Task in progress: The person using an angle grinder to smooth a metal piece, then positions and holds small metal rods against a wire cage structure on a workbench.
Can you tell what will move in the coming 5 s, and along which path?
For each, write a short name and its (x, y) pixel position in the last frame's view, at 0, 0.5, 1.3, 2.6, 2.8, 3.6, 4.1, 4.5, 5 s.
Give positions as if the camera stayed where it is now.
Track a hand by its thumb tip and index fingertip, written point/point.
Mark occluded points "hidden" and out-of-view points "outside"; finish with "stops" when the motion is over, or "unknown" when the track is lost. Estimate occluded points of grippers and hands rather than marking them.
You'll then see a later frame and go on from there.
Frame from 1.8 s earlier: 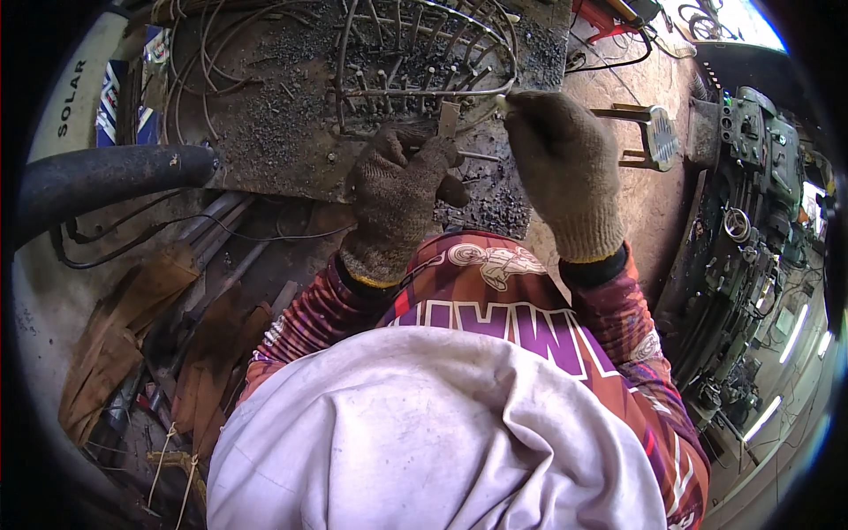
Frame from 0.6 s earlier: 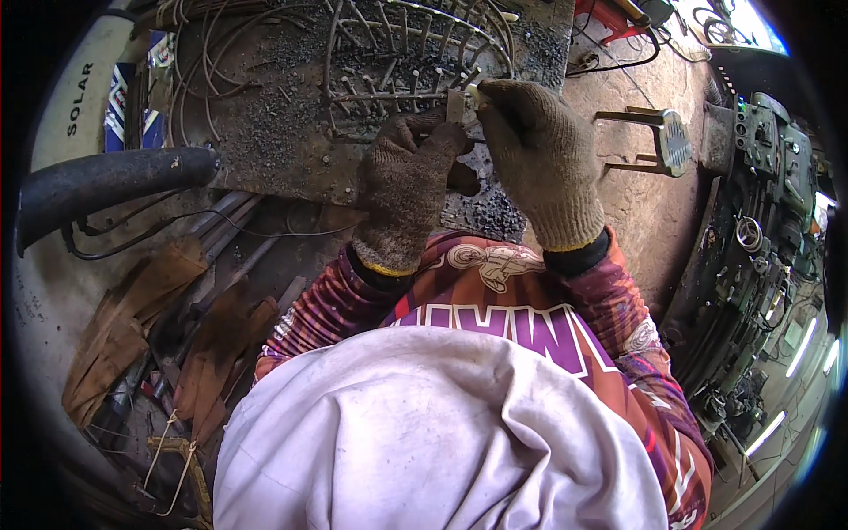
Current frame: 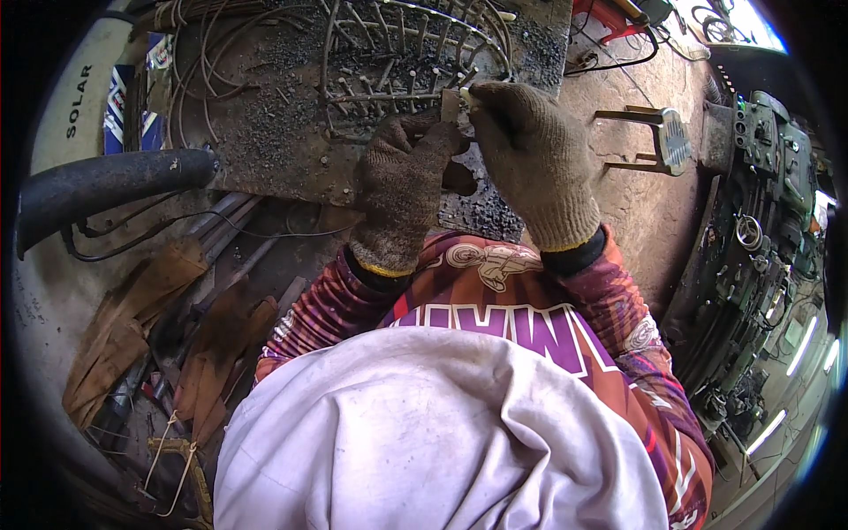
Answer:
flat metal marking gauge with cross rod: (449, 107) (442, 113) (457, 109) (459, 109) (455, 108) (477, 119) (466, 106) (466, 104) (483, 135)
flat pale soapstone chalk: (466, 95) (481, 105) (487, 93) (490, 91) (484, 91) (515, 88) (501, 87) (491, 88) (526, 94)
left hand: (451, 125)/(446, 131) (448, 129)/(438, 132) (464, 124)/(449, 125) (474, 125)/(455, 128) (469, 124)/(451, 127) (484, 129)/(471, 136) (476, 121)/(464, 123) (480, 115)/(464, 121) (483, 155)/(473, 153)
right hand: (480, 108)/(481, 91) (496, 117)/(495, 97) (503, 106)/(499, 91) (511, 105)/(504, 89) (502, 108)/(494, 90) (524, 107)/(520, 93) (515, 103)/(511, 91) (504, 103)/(497, 89) (532, 103)/(526, 94)

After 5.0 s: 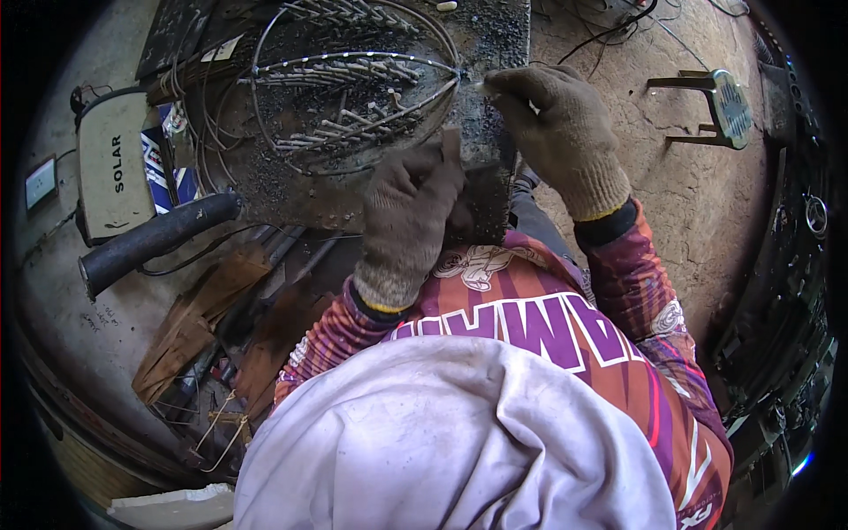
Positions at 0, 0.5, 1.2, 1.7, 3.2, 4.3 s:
flat metal marking gauge with cross rod: (450, 143) (460, 194) (451, 192) (457, 196) (405, 206) (411, 209)
flat pale soapstone chalk: (485, 87) (477, 113) (477, 113) hidden hidden hidden
short white chalk piece: (447, 5) (447, 5) (477, 80) (461, 91) (317, 147) (309, 148)
left hand: (451, 165)/(446, 163) (445, 214)/(442, 191) (460, 215)/(457, 192) (458, 217)/(454, 199) (397, 224)/(400, 207) (403, 228)/(408, 208)
right hand: (494, 97)/(489, 86) (468, 14)/outside (481, 89)/(482, 69) (469, 98)/(468, 82) (326, 150)/(335, 130) (318, 149)/(329, 129)

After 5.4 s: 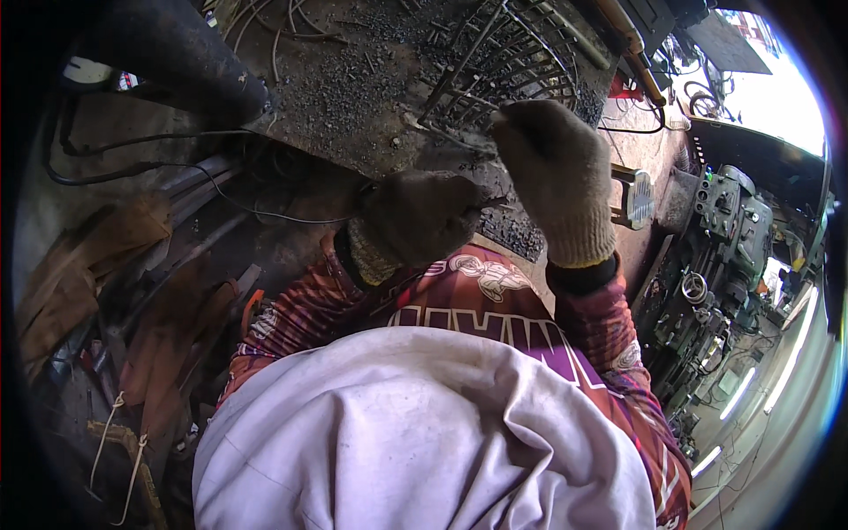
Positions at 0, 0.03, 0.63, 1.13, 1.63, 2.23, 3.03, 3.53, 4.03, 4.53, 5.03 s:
short white chalk piece: (497, 117) (502, 115) (502, 121) (487, 103) (488, 103) (481, 99) (472, 94) (521, 125) (525, 128) (507, 112) (509, 113)
right hand: (490, 128)/(494, 128) (497, 126)/(503, 124) (502, 128)/(513, 119) (490, 108)/(499, 103) (492, 110)/(499, 106) (486, 107)/(494, 102) (473, 101)/(483, 102) (523, 131)/(523, 123) (529, 137)/(532, 125) (506, 119)/(515, 111) (512, 119)/(520, 112)

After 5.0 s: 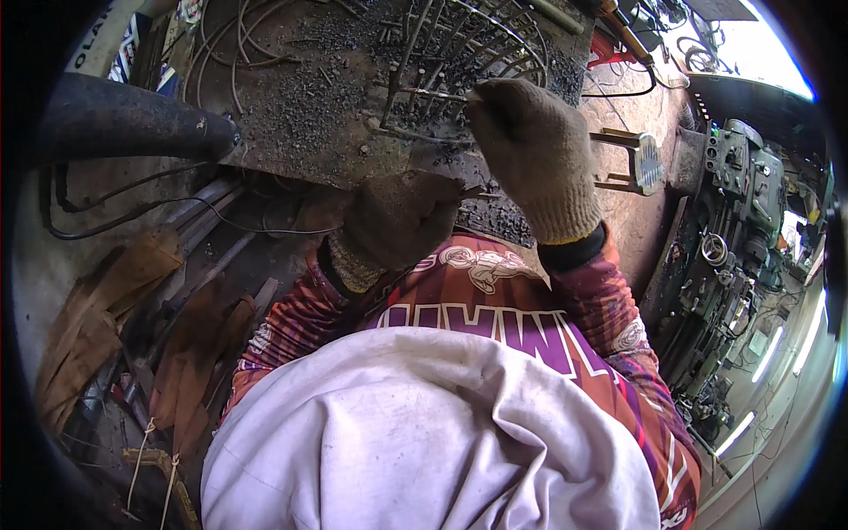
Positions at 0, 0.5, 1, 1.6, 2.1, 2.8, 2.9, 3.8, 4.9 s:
short white chalk piece: (472, 97) (485, 112) (484, 98) (487, 101) (484, 100) (502, 104) (501, 102) (497, 137) (507, 108)
right hand: (475, 103)/(484, 94) (489, 118)/(496, 108) (486, 106)/(494, 99) (491, 109)/(500, 99) (487, 110)/(497, 101) (506, 112)/(513, 104) (503, 109)/(510, 100) (501, 141)/(507, 132) (511, 115)/(516, 104)

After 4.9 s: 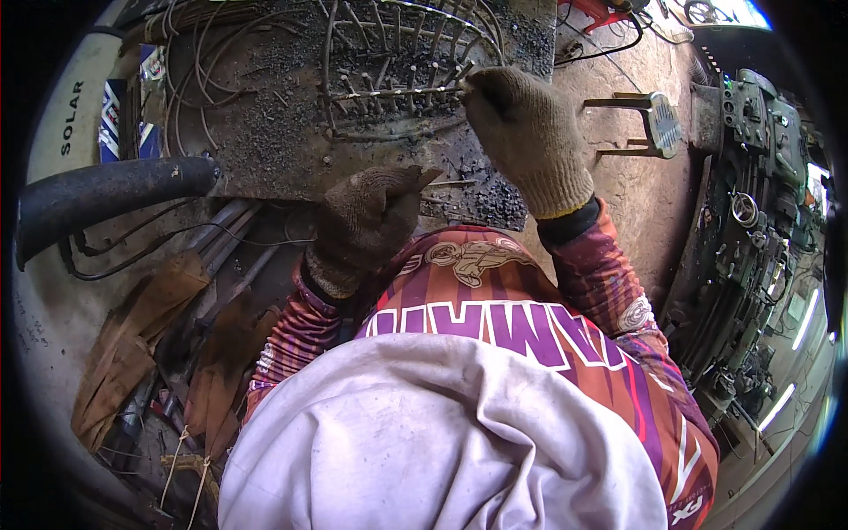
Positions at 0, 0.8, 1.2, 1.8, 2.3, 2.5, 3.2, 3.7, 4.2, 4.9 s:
flat metal marking gauge with cross rod: (428, 178) (428, 177) (424, 177) (423, 176) (421, 175) (422, 176) (411, 178) stops
short white chalk piece: (464, 87) (483, 103) (484, 87) (476, 87) (476, 85) (477, 102) (488, 84) (486, 92) (486, 80) (485, 136)
left hand: (415, 191)/(416, 180) (411, 194)/(412, 181) (412, 192)/(417, 180) (413, 190)/(413, 178) (410, 189)/(405, 181) (413, 193)/(408, 181) (402, 198)/(401, 180) (398, 193)/(399, 179) stops
right hand: (468, 94)/(474, 81) (488, 112)/(491, 104) (490, 96)/(492, 84) (477, 97)/(483, 83) (480, 91)/(485, 80) (481, 106)/(482, 102) (492, 91)/(492, 85) (489, 99)/(487, 94) (491, 89)/(490, 84) (487, 141)/(486, 128)

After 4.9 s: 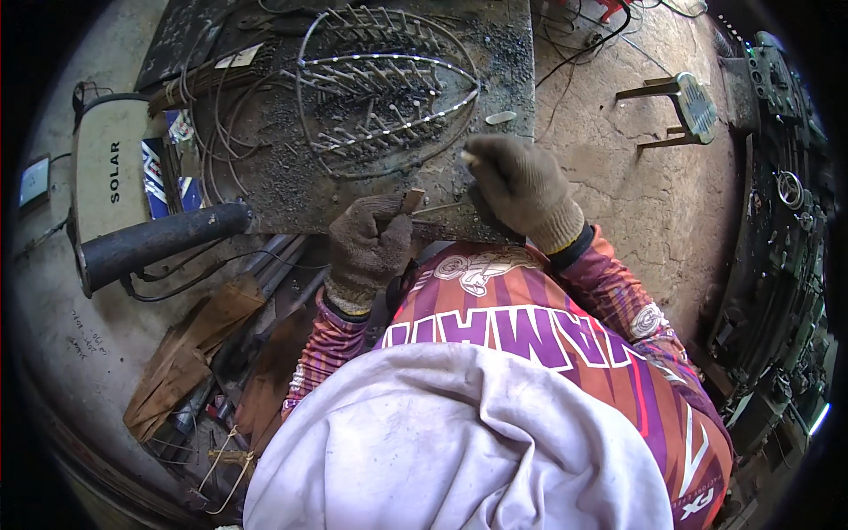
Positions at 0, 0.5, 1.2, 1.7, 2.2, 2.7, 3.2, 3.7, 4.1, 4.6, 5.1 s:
flat metal marking gauge with cross rod: (411, 203) (408, 197) (421, 261) (405, 217) (302, 72) (313, 50) (316, 63) (315, 73) (314, 66) (327, 54) (326, 62)
flat pale soapstone chalk: (500, 118) (500, 118) (500, 118) (501, 105) (470, 24) (474, 14) outside (340, 5) outside outside outside
short white chalk piece: (468, 158) (445, 155) stops
left hand: (404, 218)/(400, 204) (407, 204)/(398, 196) (428, 272)/(413, 269) (411, 231)/(396, 231) (301, 64)/(282, 89) (306, 39)/(289, 50) (306, 64)/(299, 67) (311, 60)/(302, 77) (310, 61)/(296, 69) (323, 35)/(305, 49) (324, 50)/(306, 61)
right hand: (475, 161)/(474, 148) (460, 175)/(445, 152) (494, 125)/(493, 112) (502, 121)/(496, 105) (470, 49)/(446, 47) (483, 51)/(457, 50) outside (349, 23)/(328, 28) outside (376, 8)/(360, 7) (371, 18)/(352, 19)

